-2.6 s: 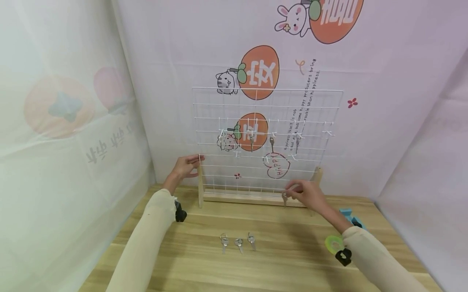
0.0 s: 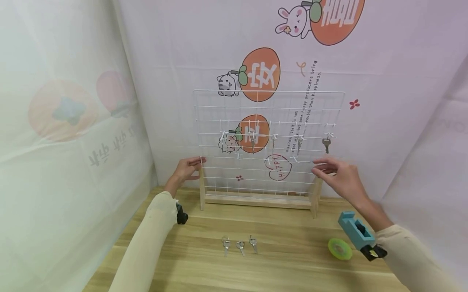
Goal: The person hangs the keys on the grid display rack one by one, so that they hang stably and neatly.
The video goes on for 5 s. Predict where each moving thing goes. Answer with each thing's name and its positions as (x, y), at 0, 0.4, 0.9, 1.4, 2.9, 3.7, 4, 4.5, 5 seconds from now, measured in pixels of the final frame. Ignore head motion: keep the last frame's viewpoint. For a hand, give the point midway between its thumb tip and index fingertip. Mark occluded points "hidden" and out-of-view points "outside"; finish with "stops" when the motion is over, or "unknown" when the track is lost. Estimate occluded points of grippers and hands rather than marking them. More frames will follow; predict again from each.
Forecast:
metal key with ring: (226, 245) (226, 245) (226, 245) (226, 245) (225, 244) (234, 199) (235, 184) (239, 169) (237, 164)
right hand: (317, 167) (297, 182) (275, 195) (255, 210) (228, 236) (238, 193) (241, 176) (245, 161) (245, 163)

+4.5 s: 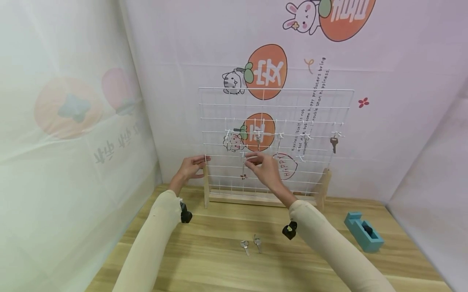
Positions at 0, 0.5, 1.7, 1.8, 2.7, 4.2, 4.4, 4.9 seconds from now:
metal key with ring: (246, 246) (246, 246) (246, 246) (246, 246) (246, 247) (246, 251) (248, 249) (248, 231)
right hand: (250, 160) (250, 162) (254, 221) (254, 225) (252, 247) (250, 246) (249, 241) (256, 226)

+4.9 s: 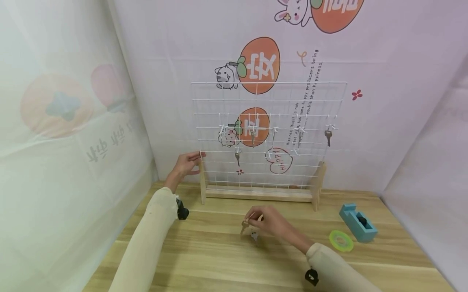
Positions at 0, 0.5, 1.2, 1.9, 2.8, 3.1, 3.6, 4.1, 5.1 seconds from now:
metal key with ring: (244, 226) (256, 202) (267, 169) (268, 166) (267, 163) stops
right hand: (252, 221) (265, 198) (278, 166) (277, 161) (278, 164) (275, 175) (268, 204) (260, 226) (265, 223)

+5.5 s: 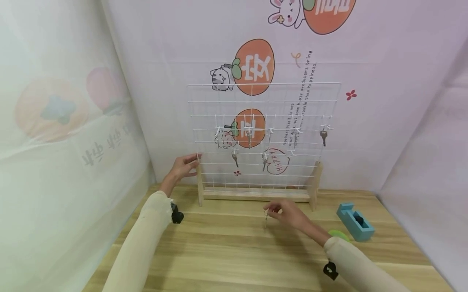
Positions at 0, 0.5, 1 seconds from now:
metal key with ring: (266, 218) (281, 195) (292, 174)
right hand: (272, 211) (286, 190) (298, 168)

